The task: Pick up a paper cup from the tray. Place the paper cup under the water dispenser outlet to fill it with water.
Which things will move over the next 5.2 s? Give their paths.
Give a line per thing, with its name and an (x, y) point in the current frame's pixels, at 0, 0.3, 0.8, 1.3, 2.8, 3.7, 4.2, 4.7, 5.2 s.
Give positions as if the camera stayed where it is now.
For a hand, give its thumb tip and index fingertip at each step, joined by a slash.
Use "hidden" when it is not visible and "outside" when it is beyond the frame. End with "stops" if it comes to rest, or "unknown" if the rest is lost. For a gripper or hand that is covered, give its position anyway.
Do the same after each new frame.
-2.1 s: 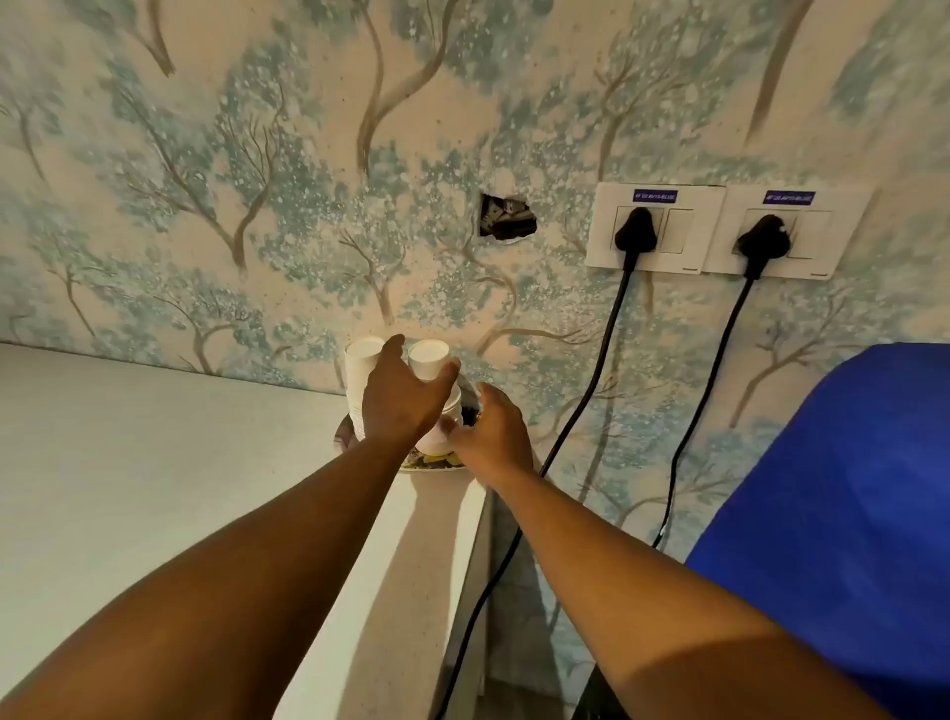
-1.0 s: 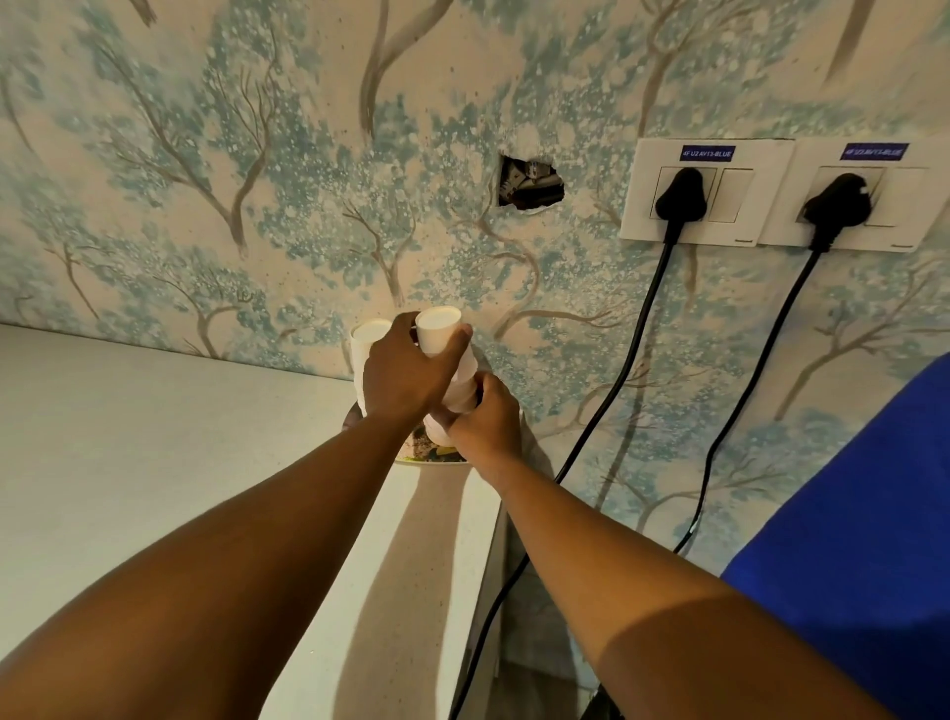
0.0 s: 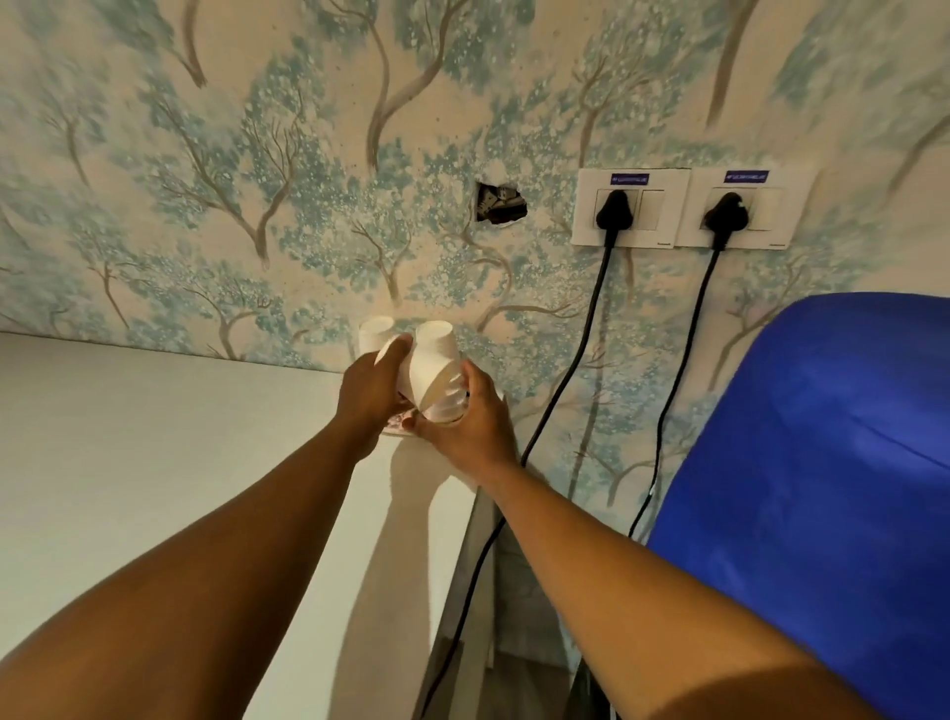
white paper cup: (427, 382) (438, 447) (505, 588) outside outside outside outside outside outside
left hand: (407, 337)/(413, 354) (417, 401)/(409, 400) (468, 561)/(489, 557) outside outside outside outside outside outside
right hand: (405, 421)/(462, 361) (405, 480)/(462, 404) (467, 630)/(531, 529) outside/(639, 699) outside outside unknown

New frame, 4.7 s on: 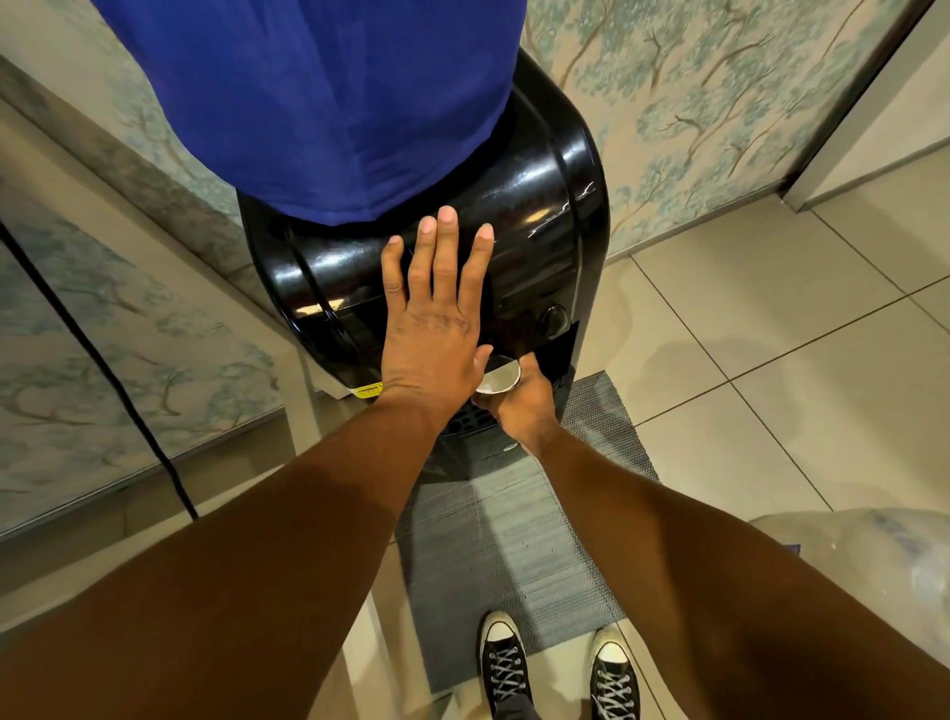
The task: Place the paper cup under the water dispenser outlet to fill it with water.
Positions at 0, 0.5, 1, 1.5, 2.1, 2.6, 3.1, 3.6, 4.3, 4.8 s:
white paper cup: (499, 377) (497, 378) (497, 380) (498, 384) (495, 386) (496, 384) (498, 384) (493, 392) (489, 443) (474, 420)
left hand: (490, 342)/(473, 224) (490, 341)/(475, 223) (487, 344)/(473, 225) (484, 342)/(472, 225) (485, 343)/(472, 225) (485, 342)/(473, 223) (485, 343)/(471, 224) (500, 352)/(474, 224) (532, 356)/(483, 213) (517, 352)/(427, 233)
right hand: (488, 358)/(487, 356) (508, 351)/(492, 343) (492, 360)/(490, 342) (469, 406)/(494, 366) (466, 387)/(485, 362) (482, 365)/(484, 353) (505, 365)/(496, 356) (486, 374)/(487, 371) (494, 419)/(487, 417) (455, 468)/(471, 374)

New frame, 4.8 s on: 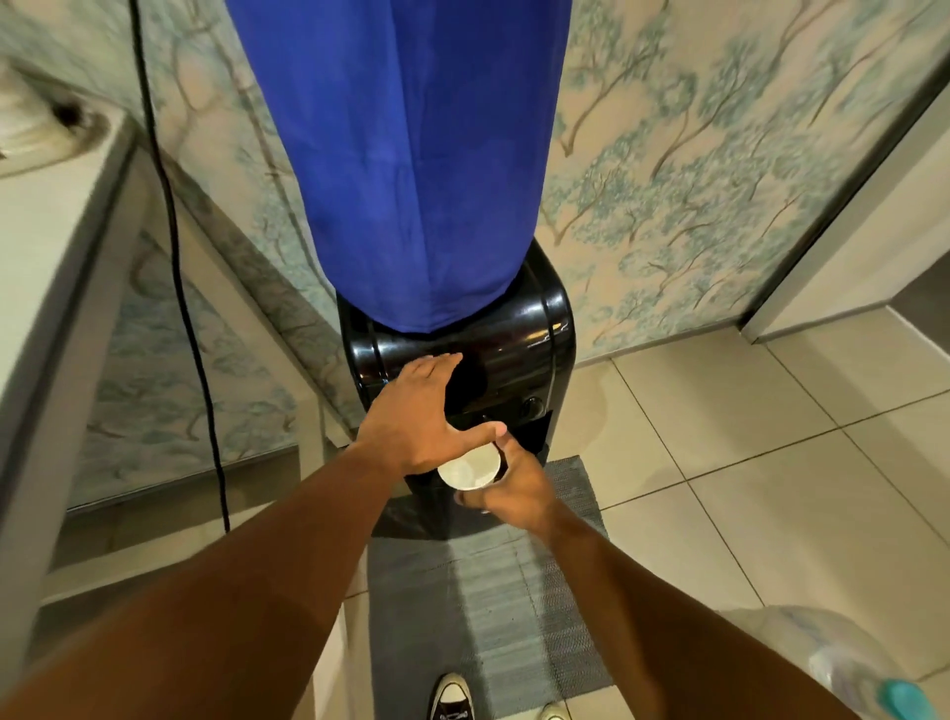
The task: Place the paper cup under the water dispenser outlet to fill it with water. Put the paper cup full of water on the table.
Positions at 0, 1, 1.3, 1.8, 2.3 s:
white paper cup: (471, 466) (275, 323) (80, 269) outside outside
left hand: (504, 424)/(460, 346) (294, 349)/(271, 306) (88, 287)/(79, 239) outside outside
right hand: (454, 496)/(472, 435) (268, 372)/(282, 281) (82, 324)/(91, 221) outside outside

